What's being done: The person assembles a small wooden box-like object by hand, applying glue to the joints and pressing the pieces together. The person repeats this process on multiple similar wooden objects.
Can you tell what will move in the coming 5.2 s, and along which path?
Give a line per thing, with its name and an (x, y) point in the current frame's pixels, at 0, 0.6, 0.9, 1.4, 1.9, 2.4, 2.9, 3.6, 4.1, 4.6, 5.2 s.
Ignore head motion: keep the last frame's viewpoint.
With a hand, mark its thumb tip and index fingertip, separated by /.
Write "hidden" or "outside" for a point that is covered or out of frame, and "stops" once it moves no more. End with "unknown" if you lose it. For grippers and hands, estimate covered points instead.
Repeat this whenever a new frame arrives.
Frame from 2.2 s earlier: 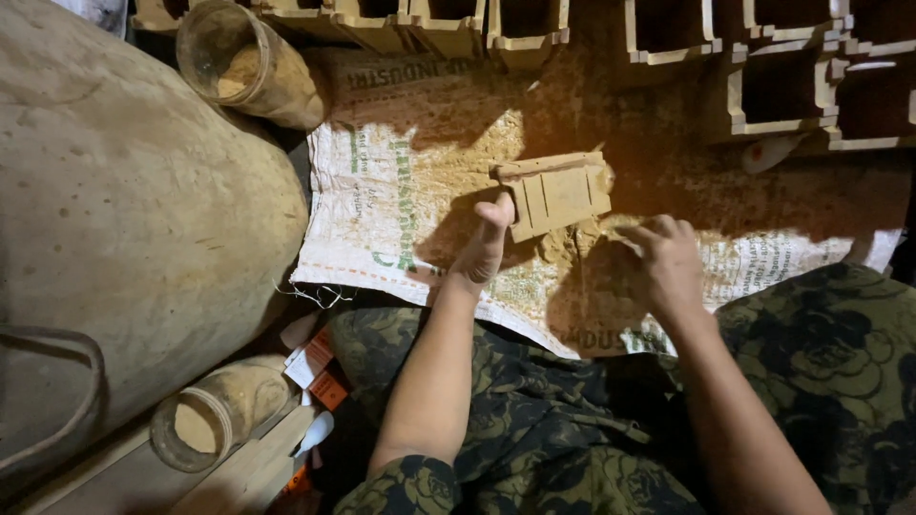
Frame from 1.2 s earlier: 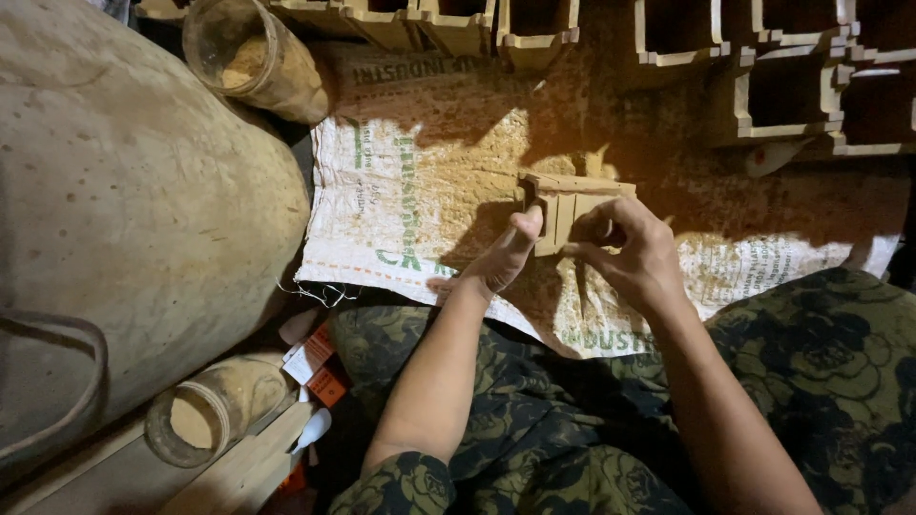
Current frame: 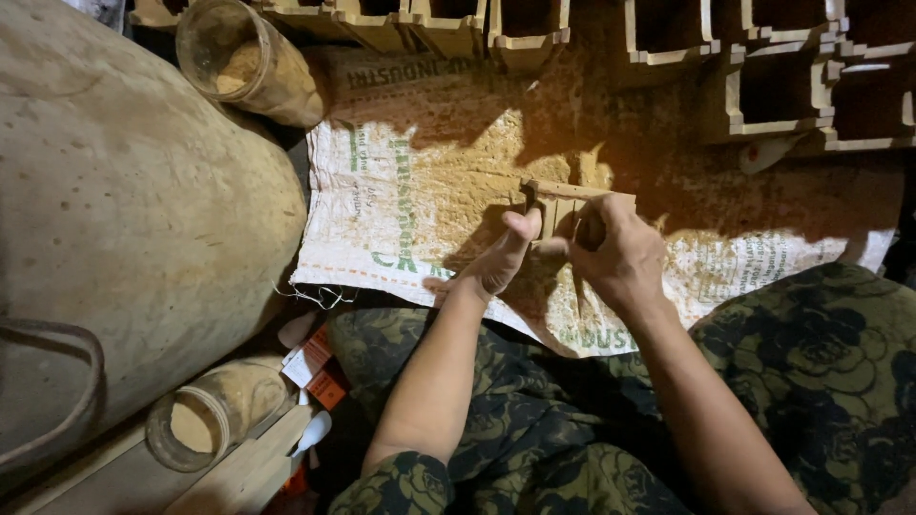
small grooved wooden box: (575, 217) (561, 206) (563, 204) (563, 203) (571, 212) (574, 214) (572, 211) stops
left hand: (545, 215)/(556, 201) (493, 186)/(529, 179) (491, 193)/(527, 187) (492, 185)/(531, 180) (547, 205)/(567, 201) (522, 213)/(548, 205) (529, 213)/(549, 204) (494, 201)/(528, 188) (495, 197)/(526, 191) (514, 200)/(540, 189) (511, 207)/(532, 191)
right hand: (563, 242)/(583, 219) (616, 256)/(612, 250) (625, 254)/(613, 240) (616, 252)/(616, 253) (545, 253)/(560, 239) (551, 254)/(571, 233) (613, 201)/(622, 204) (612, 224)/(630, 201) (596, 241)/(622, 204) (575, 229)/(614, 205) (562, 237)/(619, 192)

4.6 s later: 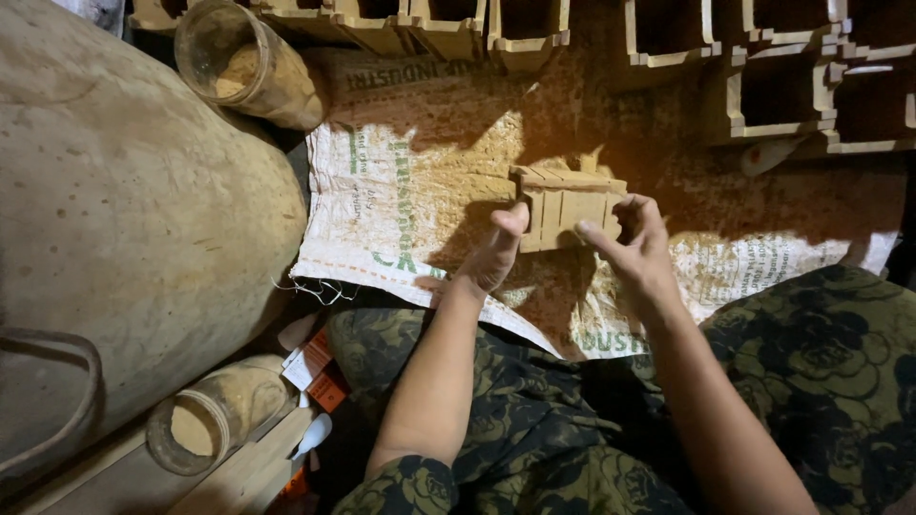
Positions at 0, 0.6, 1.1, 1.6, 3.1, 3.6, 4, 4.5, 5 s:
left hand: (515, 201)/(541, 190) (512, 208)/(533, 192) (512, 195)/(533, 183) (495, 182)/(541, 169) (540, 220)/(556, 205) (534, 207)/(560, 202) (518, 213)/(547, 203) (511, 200)/(540, 192) (502, 210)/(525, 193)
right hand: (576, 230)/(616, 206) (563, 238)/(621, 193) (614, 229)/(618, 220) (637, 248)/(637, 233) (556, 256)/(575, 241) (558, 236)/(591, 223) (563, 230)/(581, 230) (594, 204)/(635, 183) (619, 213)/(629, 203)

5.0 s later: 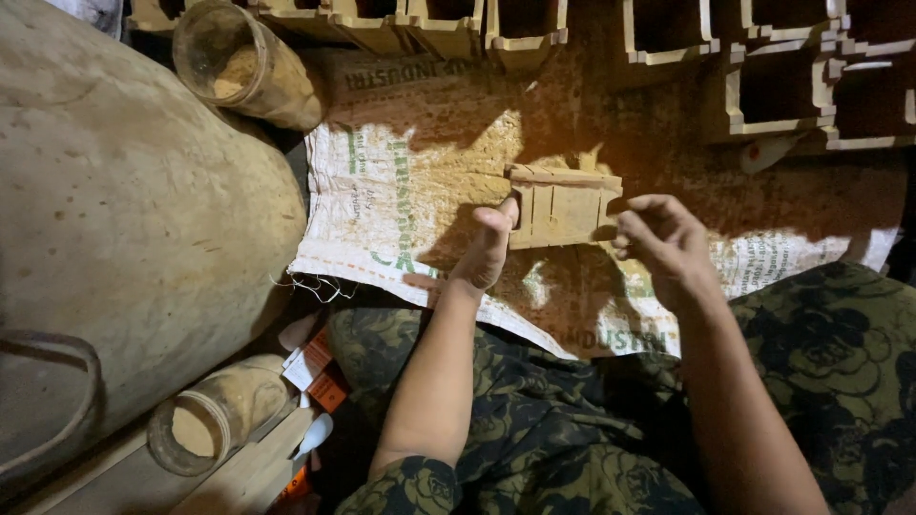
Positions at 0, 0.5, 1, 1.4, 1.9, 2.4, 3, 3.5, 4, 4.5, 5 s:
small grooved wooden box: (564, 206) (561, 207) (547, 195) (556, 201) (557, 203) (567, 214) (505, 197) (493, 219) (519, 236) (517, 253) (548, 237)
small white glue bottle: (764, 153) (764, 153) (764, 153) (764, 153) (764, 153) (764, 153) (764, 153) (764, 153) (764, 153) (764, 153) (471, 425)
left hand: (501, 208)/(524, 192) (495, 213)/(518, 198) (472, 196)/(509, 176) (489, 191)/(526, 170) (494, 191)/(529, 174) (511, 209)/(540, 195) (416, 220)/(493, 182) (408, 245)/(484, 199) (457, 261)/(491, 218) (448, 270)/(465, 287) (497, 248)/(523, 250)
right hand: (619, 211)/(629, 201) (594, 231)/(623, 193) (555, 256)/(555, 235) (545, 261)/(543, 223) (549, 263)/(546, 228) (553, 229)/(587, 184) (727, 175)/(735, 171) (690, 137)/(720, 158) (707, 162)/(724, 165) (714, 160)/(730, 170) (550, 321)/(550, 312)

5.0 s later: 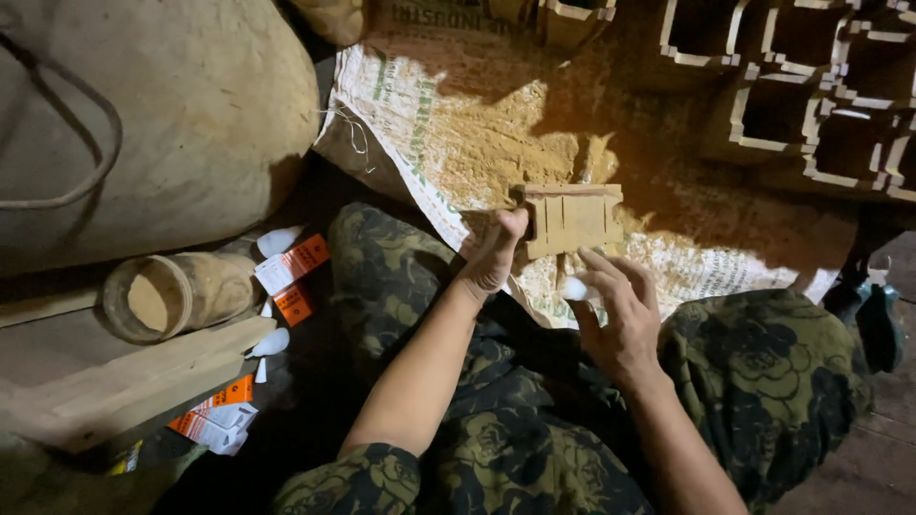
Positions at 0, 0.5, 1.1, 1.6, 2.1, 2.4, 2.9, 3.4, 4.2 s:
small white glue bottle: (575, 288) (592, 289) (582, 277) (576, 278) (578, 281) (577, 280) (582, 279) (589, 279) (618, 274)
left hand: (523, 215)/(540, 229) (517, 200)/(547, 234) (483, 193)/(543, 181) (490, 188)/(548, 180) (489, 186)/(557, 181) (490, 188)/(558, 182) (491, 190)/(558, 179) (491, 190)/(550, 178) (488, 192)/(567, 180)
right hand: (568, 287)/(575, 276) (572, 288)/(585, 275) (582, 278)/(589, 265) (579, 282)/(587, 270) (579, 283)/(584, 272) (577, 284)/(583, 274) (579, 286)/(581, 276) (580, 287)/(584, 276) (591, 283)/(600, 271)

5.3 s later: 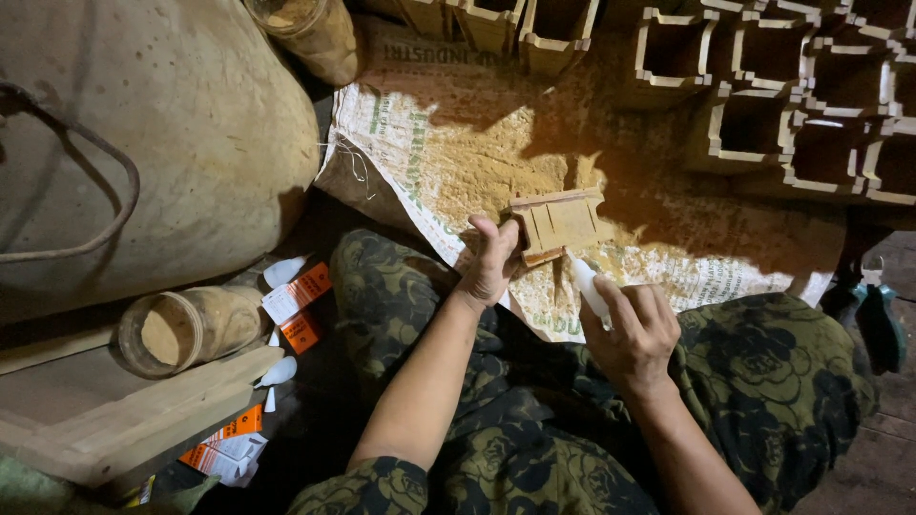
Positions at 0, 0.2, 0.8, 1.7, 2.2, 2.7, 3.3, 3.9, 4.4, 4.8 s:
small grooved wooden box: (558, 225) (560, 226) (557, 226) (555, 230) (551, 230) (548, 227) (557, 233) (546, 217) (485, 177) (557, 242)
small white glue bottle: (590, 285) (595, 285) (617, 286) (645, 289) (652, 288) (660, 275) (793, 250) (824, 267) (827, 269) (762, 224)
left hand: (471, 212)/(552, 217) (472, 213)/(552, 214) (472, 217)/(542, 217) (474, 220)/(534, 244) (469, 227)/(533, 229) (463, 229)/(520, 233) (536, 227)/(533, 234) (547, 240)/(523, 252) (501, 203)/(485, 192) (540, 239)/(542, 233)
right hand: (590, 290)/(597, 282) (592, 290)/(600, 283) (602, 286)/(610, 281) (613, 286)/(623, 281) (619, 287)/(626, 279) (622, 280)/(630, 272) (718, 247)/(733, 247) (742, 268)/(777, 265) (739, 269)/(750, 269) (711, 248)/(729, 244)

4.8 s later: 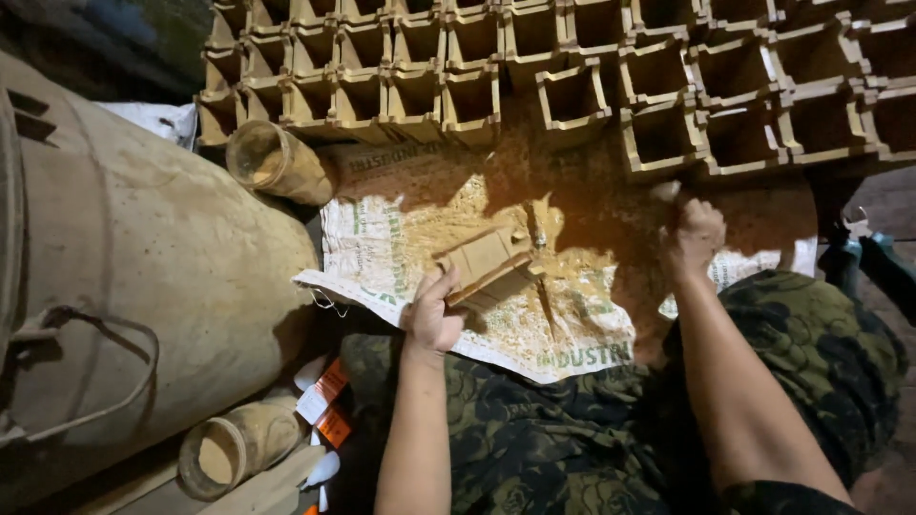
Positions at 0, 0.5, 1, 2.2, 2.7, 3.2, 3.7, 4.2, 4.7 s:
small grooved wooden box: (482, 262) (481, 276) (499, 273) (482, 232) (481, 242) (480, 263) (473, 267) (480, 264) (484, 267)
small white glue bottle: (667, 192) (611, 188) (611, 188) hidden (623, 181) (593, 184) (526, 185) (526, 185) (516, 173)
left hand: (463, 264)/(470, 258) (420, 256)/(454, 243) (438, 249)/(472, 267) (471, 265)/(445, 254) (467, 268)/(447, 259) (456, 279)/(448, 272) (455, 263)/(455, 257) (460, 266)/(459, 257) (460, 272)/(458, 264)
right hand: (673, 226)/(686, 217) (655, 226)/(674, 204) (543, 291)/(536, 271) (620, 205)/(609, 182) (653, 216)/(667, 198) (659, 220)/(671, 214) (658, 221)/(672, 213) (621, 202)/(619, 203) (589, 204)/(576, 179)

